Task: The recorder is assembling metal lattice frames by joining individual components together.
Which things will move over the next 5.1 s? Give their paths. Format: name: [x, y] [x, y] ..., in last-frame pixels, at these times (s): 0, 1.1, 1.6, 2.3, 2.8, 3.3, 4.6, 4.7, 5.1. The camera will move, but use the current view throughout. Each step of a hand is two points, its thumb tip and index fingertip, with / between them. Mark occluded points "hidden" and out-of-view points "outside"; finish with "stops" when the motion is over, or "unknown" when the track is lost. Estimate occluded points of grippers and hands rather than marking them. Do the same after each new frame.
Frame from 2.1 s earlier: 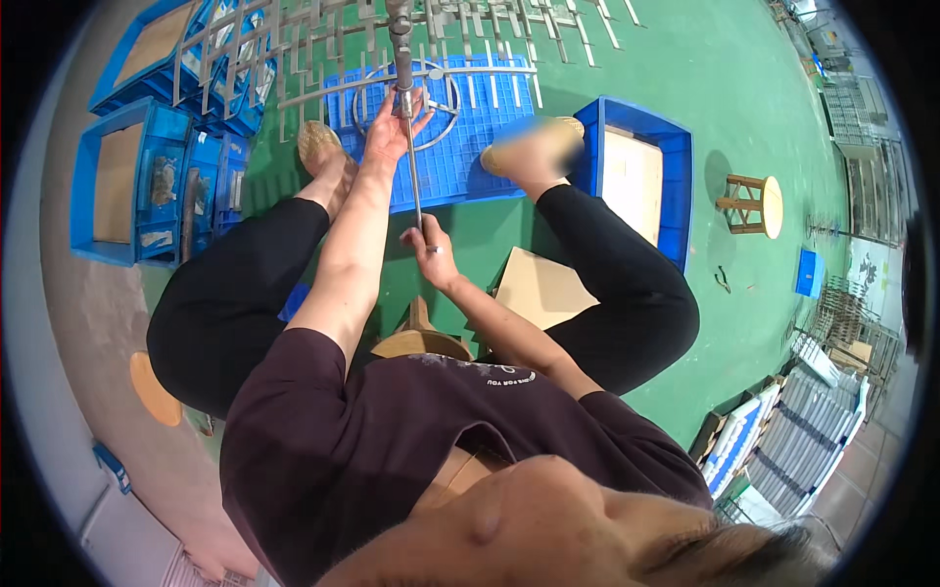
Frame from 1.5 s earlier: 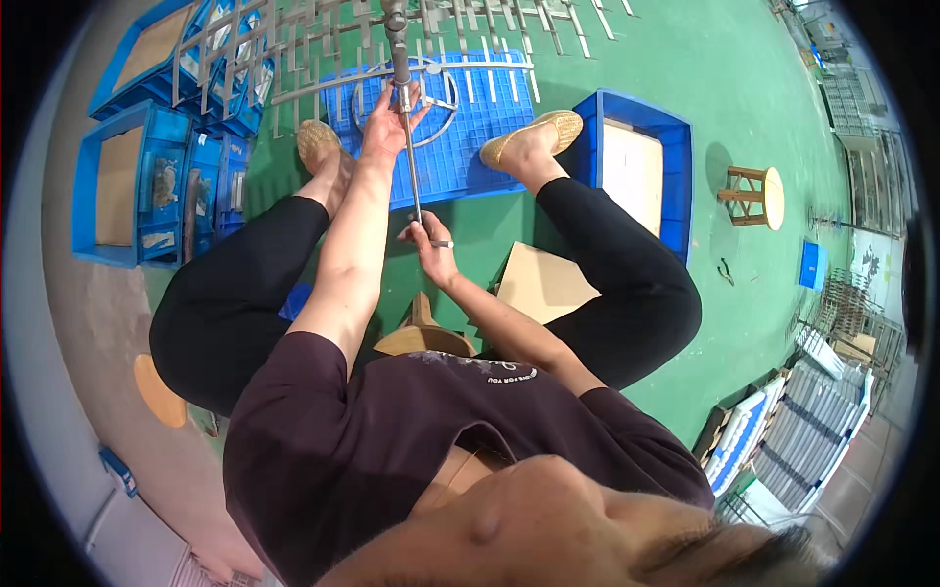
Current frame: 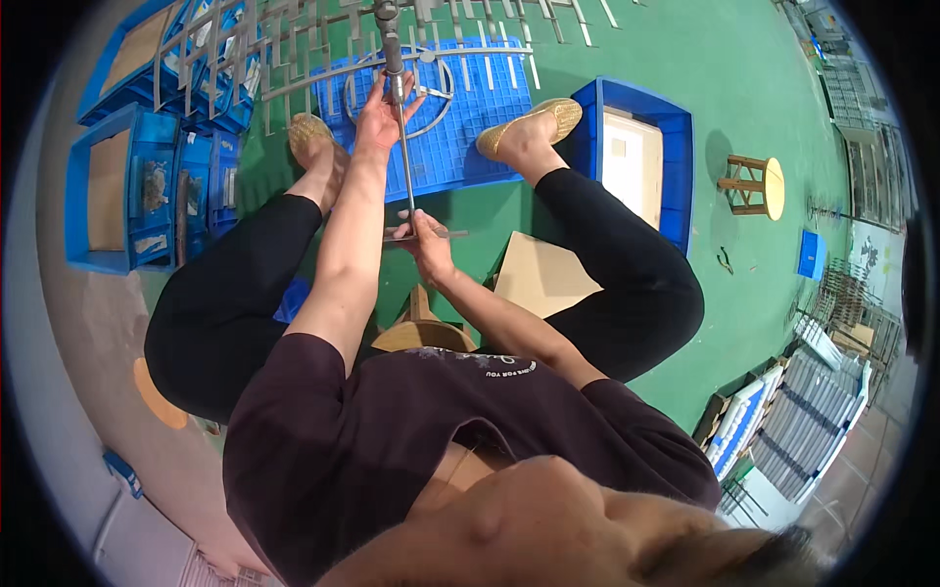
left hand: [378, 82]/[385, 73] [379, 79]/[384, 69] [378, 80]/[385, 70] [416, 215]/[406, 235] [411, 205]/[393, 222] [417, 203]/[390, 228] [385, 183]/[410, 178] [388, 180]/[412, 176] [393, 192]/[406, 190]
right hand: [418, 214]/[401, 218] [423, 209]/[405, 221] [423, 208]/[410, 220] [422, 196]/[408, 202] [432, 191]/[443, 179] [427, 209]/[431, 205] [415, 236]/[415, 231] [418, 235]/[419, 231] [406, 241]/[408, 242]

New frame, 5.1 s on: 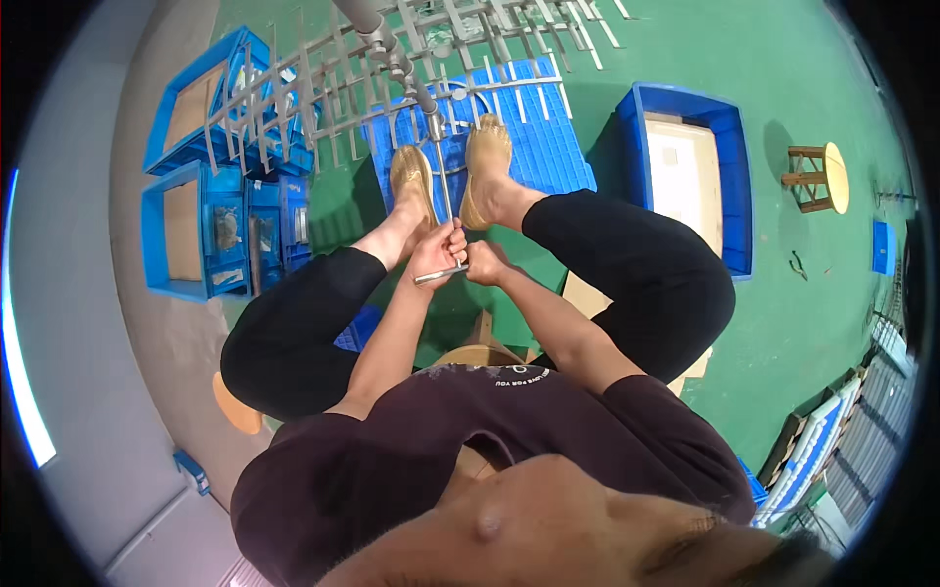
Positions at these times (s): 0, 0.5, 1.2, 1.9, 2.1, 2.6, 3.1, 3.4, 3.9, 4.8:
metal T-handle socket wrench: [445, 200] [443, 201] [450, 198] [441, 209] [454, 198] [473, 192] [472, 197] [466, 195] [473, 196] [458, 205]
left hand: [447, 226]/[459, 223] [449, 227]/[456, 222] [458, 215]/[462, 231] [451, 221]/[456, 237] [458, 214]/[464, 229] [382, 169]/[374, 166] [363, 141]/[326, 157] [359, 145]/[321, 156] [472, 222]/[479, 227] [463, 220]/[473, 237]
right hand: [468, 270]/[470, 270] [462, 270]/[465, 268] [459, 258]/[457, 257] [447, 272]/[448, 271] [455, 260]/[457, 258] [481, 250]/[481, 245] [476, 250]/[479, 247] [473, 252]/[478, 247] [478, 252]/[488, 246] [477, 279]/[477, 275]

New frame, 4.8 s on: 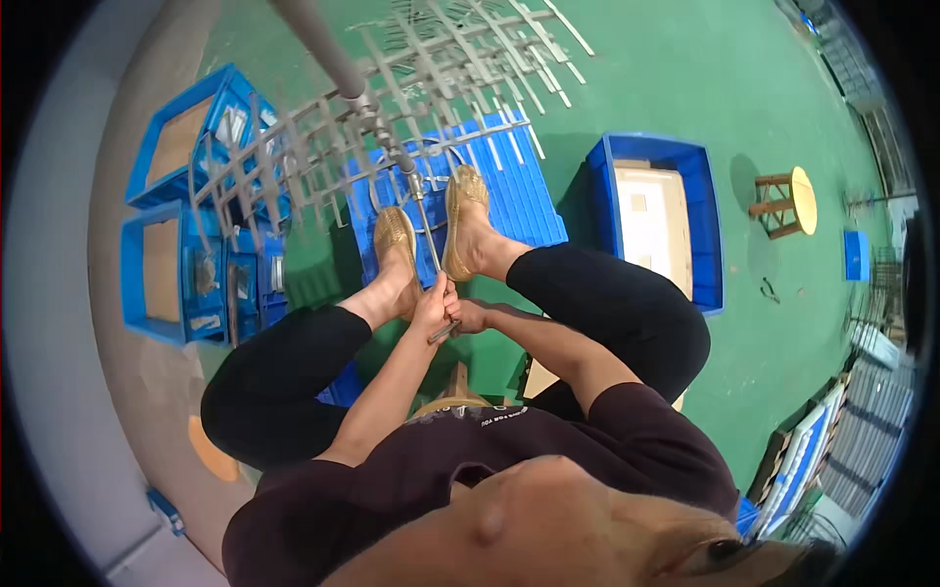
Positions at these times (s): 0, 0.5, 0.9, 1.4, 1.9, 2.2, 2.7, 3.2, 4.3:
metal T-handle socket wrench: [435, 258] [423, 263] [438, 246] [451, 261] [450, 274] [455, 273] [453, 252] [446, 251] [442, 254]
left hand: [440, 274]/[449, 291] [432, 277]/[441, 294] [452, 268]/[459, 280] [468, 287]/[475, 299] [458, 291]/[473, 295] [468, 292]/[486, 293] [478, 278]/[495, 274] [465, 277]/[475, 265] [487, 333]/[487, 308]
right hand: [453, 332]/[452, 328] [435, 332]/[437, 327] [451, 315]/[449, 312] [477, 330]/[480, 321] [465, 352]/[463, 325] [469, 337]/[472, 303] [475, 317]/[474, 288] [462, 307]/[457, 279] [484, 317]/[461, 304]

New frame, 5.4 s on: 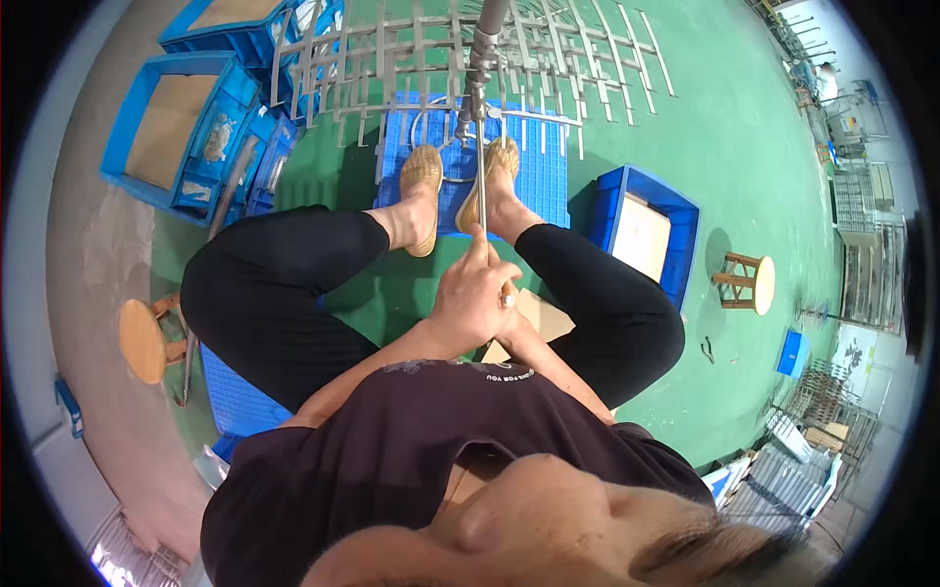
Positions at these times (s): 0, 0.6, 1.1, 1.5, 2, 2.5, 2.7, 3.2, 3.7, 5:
metal T-handle socket wrench: [482, 200] [487, 204] [480, 203] [471, 209] [457, 219] [464, 226] [465, 218] [487, 221] [483, 203] [472, 195]
left hand: [503, 286]/[515, 267] [539, 308]/[513, 316] [516, 336]/[487, 334] [488, 344]/[461, 338] [483, 336]/[448, 338] [484, 323]/[450, 336] [473, 331]/[444, 336] [437, 328]/[409, 329] [412, 184]/[428, 181] [462, 82]/[473, 76]
right hand: [469, 279]/[458, 258] [467, 294]/[464, 284] [462, 312]/[456, 305] [456, 309]/[451, 300] [444, 309]/[441, 299] [421, 320]/[420, 314] [431, 299]/[435, 306] [466, 334]/[471, 332] [463, 297]/[483, 299] [458, 287]/[487, 285]

